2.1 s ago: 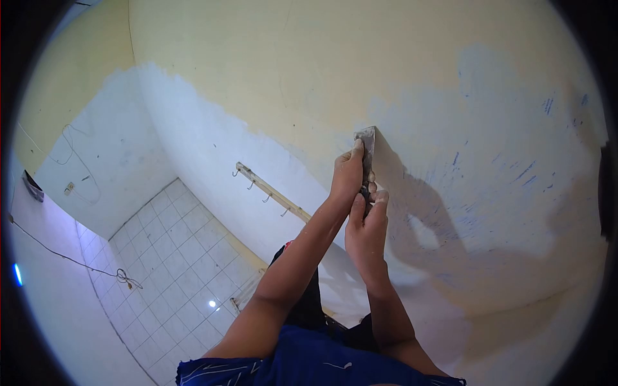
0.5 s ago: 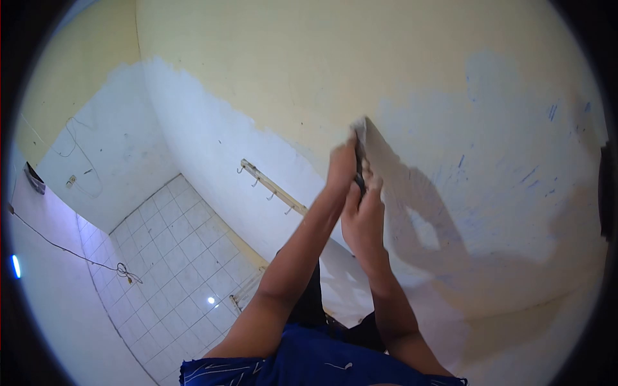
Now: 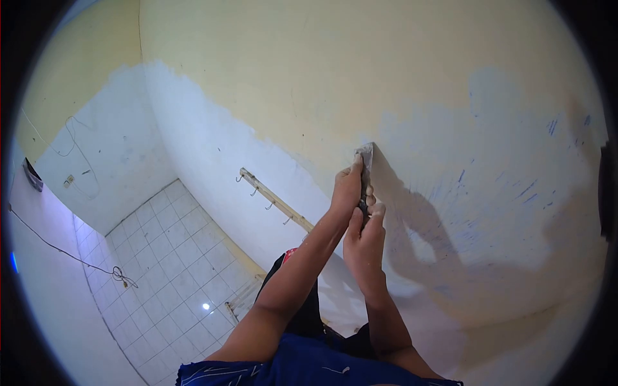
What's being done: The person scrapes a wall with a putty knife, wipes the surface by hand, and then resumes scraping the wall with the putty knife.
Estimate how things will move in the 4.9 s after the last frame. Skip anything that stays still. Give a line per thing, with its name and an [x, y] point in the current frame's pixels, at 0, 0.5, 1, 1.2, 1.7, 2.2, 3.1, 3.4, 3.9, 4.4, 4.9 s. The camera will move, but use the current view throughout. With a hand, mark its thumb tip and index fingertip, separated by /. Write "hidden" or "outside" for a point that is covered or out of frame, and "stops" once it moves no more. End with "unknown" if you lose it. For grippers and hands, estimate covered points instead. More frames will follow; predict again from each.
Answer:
metal putty knife with dark handle: [366, 179] [365, 172] [360, 164] [369, 174] [365, 165] [356, 161] [362, 176] [350, 165] [382, 311] [382, 307] [378, 300]
left hand: [358, 155]/[364, 178] [358, 147]/[364, 170] [352, 139]/[361, 164] [360, 149]/[368, 173] [355, 141]/[363, 165] [346, 139]/[357, 163] [354, 152]/[362, 175] [343, 145]/[357, 161] [334, 253]/[353, 269] [348, 245]/[367, 250] [399, 198]/[369, 175]
right hand: [358, 206]/[368, 198] [358, 199]/[368, 189] [354, 195]/[364, 189] [361, 203]/[368, 198] [361, 192]/[370, 186] [351, 191]/[360, 185] [353, 206]/[361, 197] [353, 196]/[358, 190] [388, 328]/[382, 334] [377, 323]/[383, 325] [375, 318]/[380, 321]

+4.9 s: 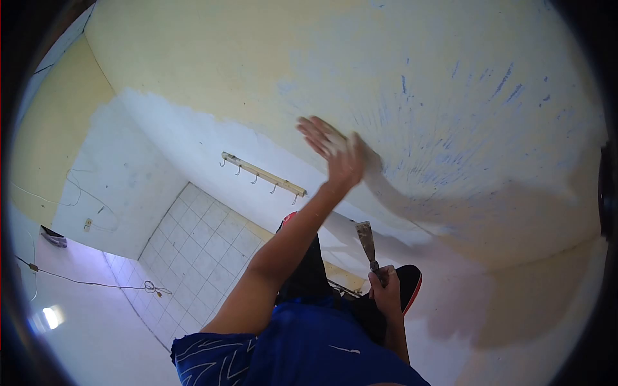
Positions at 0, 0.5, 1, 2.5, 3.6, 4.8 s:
metal putty knife with dark handle: [371, 253] [391, 253] [371, 189] [349, 164] [350, 171] [344, 164]
left hand: [355, 134]/[311, 119] [330, 151]/[299, 136] [358, 174]/[375, 180] [340, 141]/[352, 160] [341, 149]/[353, 168] [336, 145]/[350, 164]
right hand: [371, 274]/[378, 276] [385, 273]/[394, 273] [370, 222]/[376, 218] [345, 196]/[355, 189] [346, 201]/[355, 194] [340, 196]/[349, 191]

